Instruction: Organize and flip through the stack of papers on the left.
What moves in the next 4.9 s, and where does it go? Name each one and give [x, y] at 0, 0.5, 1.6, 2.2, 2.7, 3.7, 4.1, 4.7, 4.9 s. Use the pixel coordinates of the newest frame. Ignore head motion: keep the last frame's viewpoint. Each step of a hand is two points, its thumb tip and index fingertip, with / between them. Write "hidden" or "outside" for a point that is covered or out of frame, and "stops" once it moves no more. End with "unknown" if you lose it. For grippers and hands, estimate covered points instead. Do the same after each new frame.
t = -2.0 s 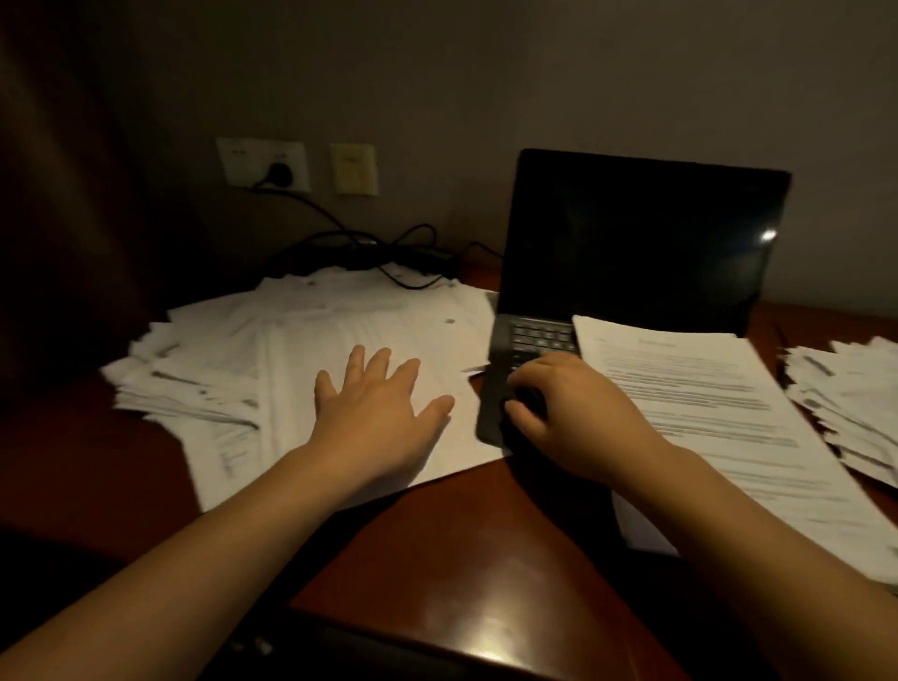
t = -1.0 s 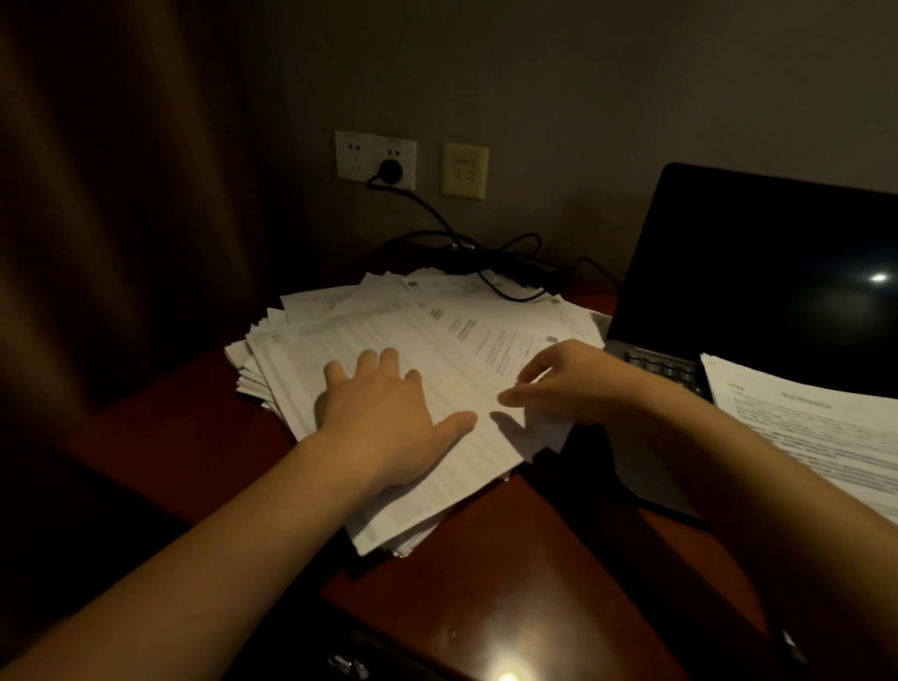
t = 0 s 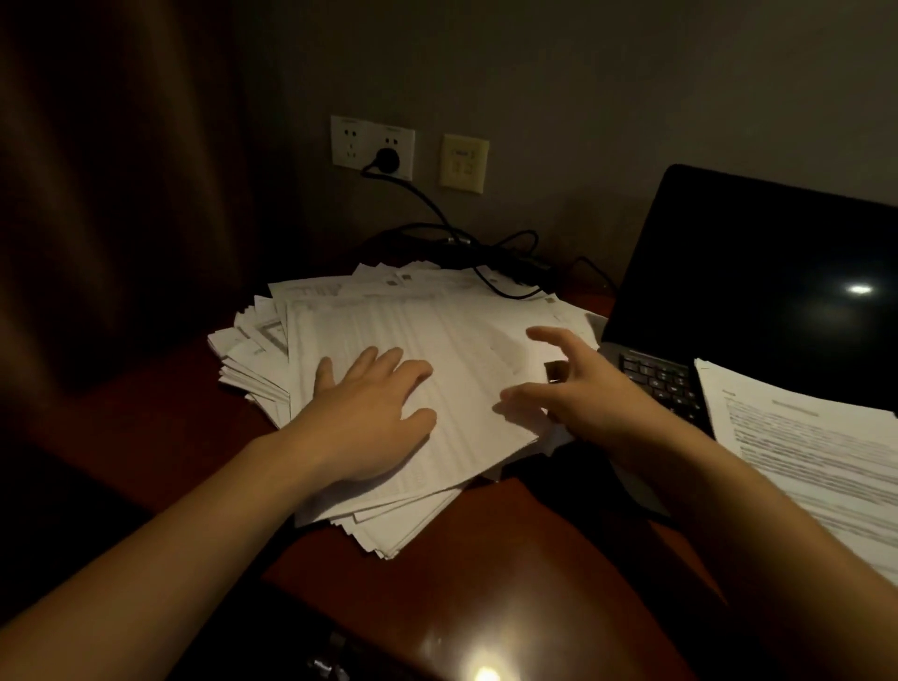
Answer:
bunch of sheets with printed tables: [414, 393] [405, 401] [416, 397] [416, 392] [422, 396] [423, 400] [422, 401] [422, 398] [437, 402]
left hand: [431, 402]/[432, 358] [489, 495]/[487, 422] [417, 446]/[474, 453] [483, 518]/[485, 410] [433, 435]/[462, 356] [462, 461]/[479, 394] [456, 451]/[470, 388] [477, 481]/[479, 369] [467, 466]/[467, 363]
right hand: [498, 401]/[521, 339] [512, 484]/[538, 365] [509, 481]/[528, 380] [505, 478]/[530, 377] [538, 477]/[547, 371] [548, 407]/[558, 338] [545, 433]/[591, 350] [564, 379]/[559, 363] [592, 360]/[542, 382]

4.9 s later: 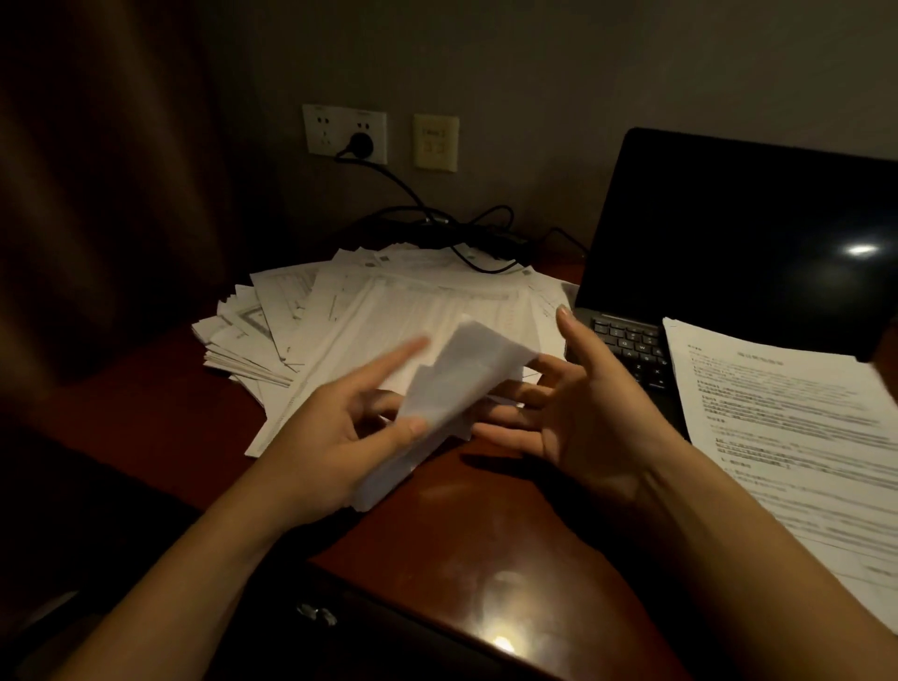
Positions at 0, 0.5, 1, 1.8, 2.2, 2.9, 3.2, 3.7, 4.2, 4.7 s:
bunch of sheets with printed tables: [400, 365] [464, 412] [497, 359] [516, 364] [537, 364] [540, 388] [517, 381] [517, 333] [537, 281] [602, 313]
sheet with small faint table: hidden hidden [370, 312] [396, 245] [393, 123] [496, 339] [499, 351] [528, 312] [533, 279] [595, 310]
left hand: [427, 420]/[423, 327] [383, 347]/[395, 336] [351, 315]/[313, 307] [345, 237]/[346, 232] [347, 143]/[347, 125] [496, 339]/[482, 357] [411, 335]/[370, 265] [458, 286]/[432, 262] [481, 345]/[479, 323] [531, 322]/[537, 302]
right hand: [541, 316]/[504, 344] [526, 359]/[518, 344] [579, 341]/[572, 347] [582, 363]/[590, 351] [613, 371]/[600, 358] [575, 373]/[586, 347] [580, 355]/[582, 343] [587, 340]/[594, 310] [571, 359]/[589, 326] [669, 331]/[672, 311]

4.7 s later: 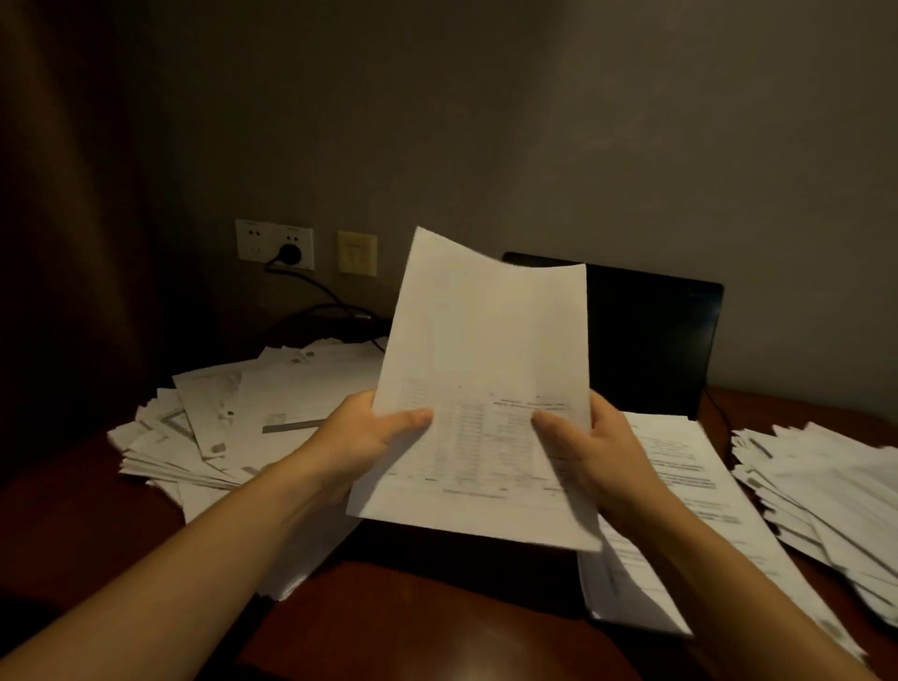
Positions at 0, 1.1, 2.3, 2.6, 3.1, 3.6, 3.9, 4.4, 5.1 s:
bunch of sheets with printed tables: [484, 400] [617, 499] [665, 513] hidden hidden hidden hidden hidden hidden
sheet with small faint table: [484, 396] [606, 493] [656, 478] stops
bunch of documents with red-stamped sheet: [302, 400] [302, 400] [302, 400] [302, 400] [299, 423] [275, 440] [269, 440] [273, 441] [241, 463]
left hand: [430, 411]/[435, 394] [551, 413]/[545, 438] [597, 474]/[570, 429] [487, 450]/[463, 416] [357, 449]/[342, 432] [341, 449]/[335, 409] [370, 465]/[359, 407] [425, 446]/[420, 410] [414, 442]/[397, 436]
right hand: [533, 412]/[534, 396] [747, 487]/[724, 476] [660, 486]/[670, 452] [524, 467]/[531, 432] [408, 446]/[413, 439] [395, 434]/[409, 395] [385, 430]/[397, 389] [443, 434]/[453, 378] [465, 428]/[474, 395]

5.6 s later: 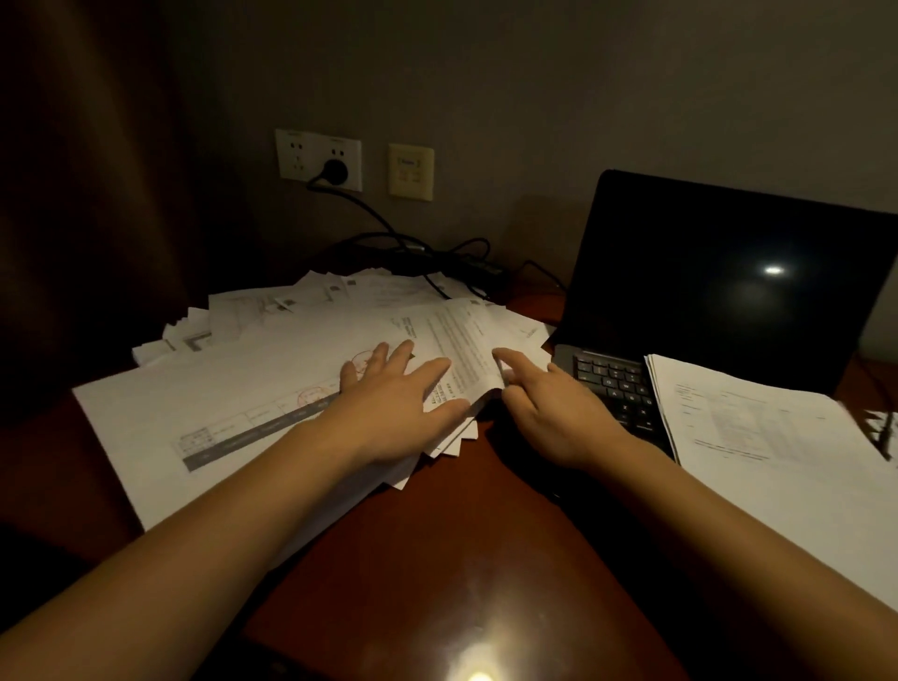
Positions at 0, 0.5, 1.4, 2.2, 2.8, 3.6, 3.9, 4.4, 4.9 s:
bunch of documents with red-stamped sheet: [288, 400] [264, 393] [328, 401] [367, 446] [428, 415] [453, 429] [452, 428] [430, 382] [451, 344]
left hand: [466, 396]/[448, 348] [444, 401]/[419, 344] [378, 377]/[362, 350] [400, 438]/[418, 397] [328, 327]/[305, 305] [384, 368]/[387, 358] [376, 360]/[384, 339] [342, 258]/[356, 243] [403, 192]/[427, 197]
right hand: [506, 376]/[495, 343] [460, 347]/[475, 314] [478, 359]/[488, 357] [472, 426]/[469, 428] [537, 377]/[521, 382] [576, 371]/[568, 381] [588, 375]/[582, 366] [608, 391]/[593, 370] [633, 353]/[606, 367]

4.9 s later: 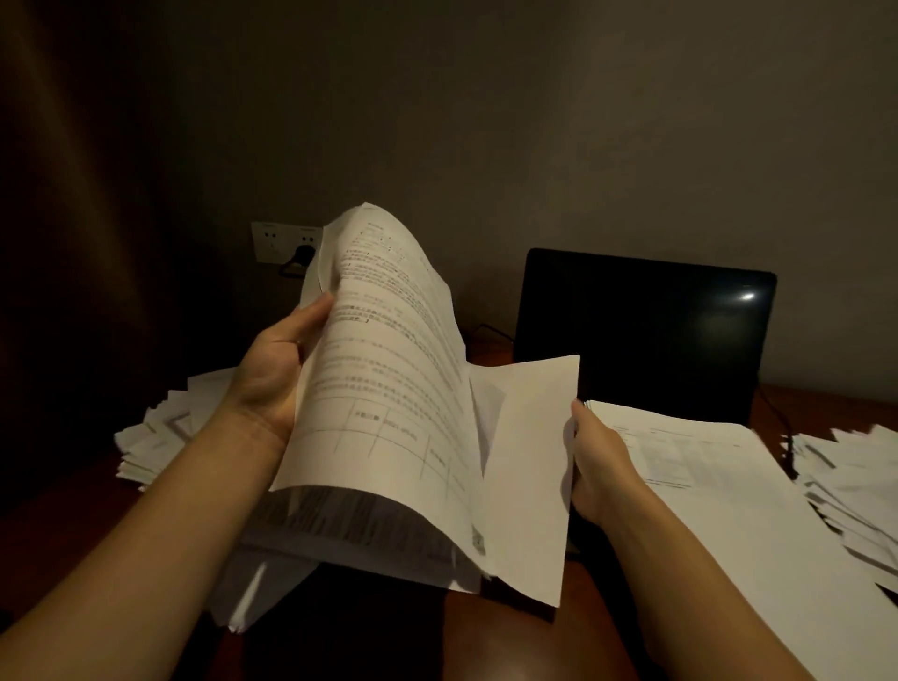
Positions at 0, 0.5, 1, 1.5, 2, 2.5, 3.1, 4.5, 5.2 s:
bunch of documents with red-stamped sheet: [407, 407] [438, 390] [460, 470] [451, 410] [388, 339] [385, 333] [676, 465] [588, 479] [588, 479]
bunch of printed text documents: hidden hidden [347, 518] [347, 518] [347, 518] [347, 518] [347, 518] [347, 518] [263, 498]
left hand: [349, 295]/[373, 291] [372, 285]/[404, 281] [407, 425]/[408, 401] [396, 388]/[397, 368] [343, 368]/[339, 357] [368, 396]/[367, 378] [565, 436]/[567, 392] [495, 481]/[469, 429] [332, 475]/[345, 437]
right hand: [564, 403]/[544, 417] [552, 447]/[538, 449] [530, 403]/[507, 423] [514, 385]/[516, 359] [439, 362]/[461, 324] [445, 385]/[454, 363] [725, 447]/[725, 437] [542, 489]/[554, 456] [405, 475]/[422, 470]

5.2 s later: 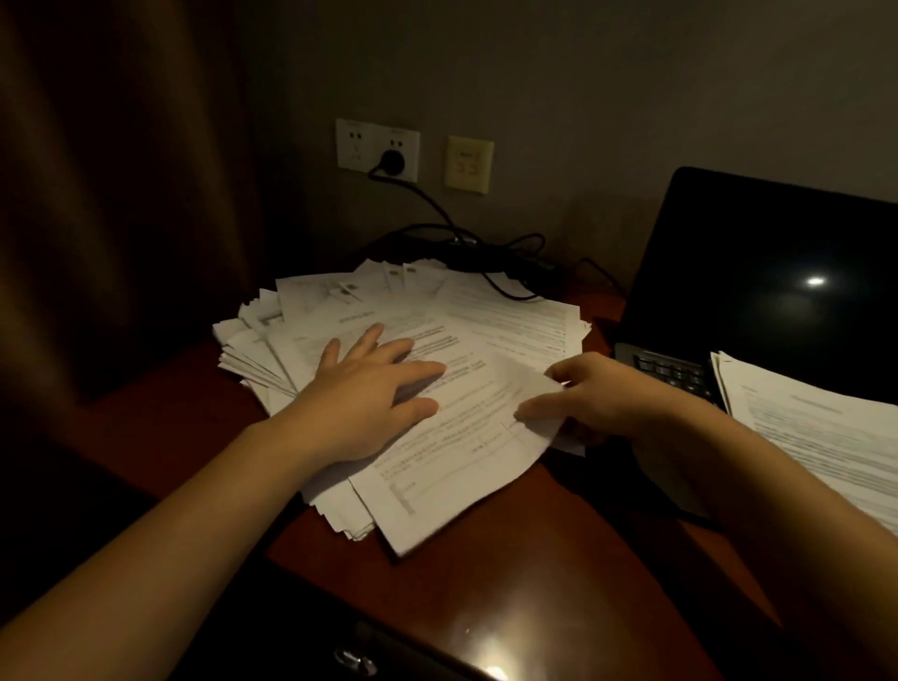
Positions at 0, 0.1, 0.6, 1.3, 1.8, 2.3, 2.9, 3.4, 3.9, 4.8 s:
bunch of printed text documents: [414, 407] [420, 399] [480, 404] [526, 401] [487, 425] [457, 406] [460, 414] [565, 438] [626, 374] [585, 410]
left hand: [438, 396]/[448, 359] [436, 380]/[454, 356] [537, 497]/[528, 387] [514, 463]/[532, 344] [469, 392]/[493, 394] [485, 418]/[474, 359] [470, 405]/[462, 352] [477, 333]/[456, 390] [508, 390]/[508, 367] [475, 380]/[490, 353]
right hand: [516, 407]/[532, 405] [522, 403]/[526, 407] [532, 434]/[530, 454] [562, 380]/[532, 416] [575, 432]/[563, 401] [539, 351]/[553, 350] [541, 358]/[562, 348] [600, 360]/[592, 370] [646, 377]/[600, 407] [597, 346]/[586, 368]

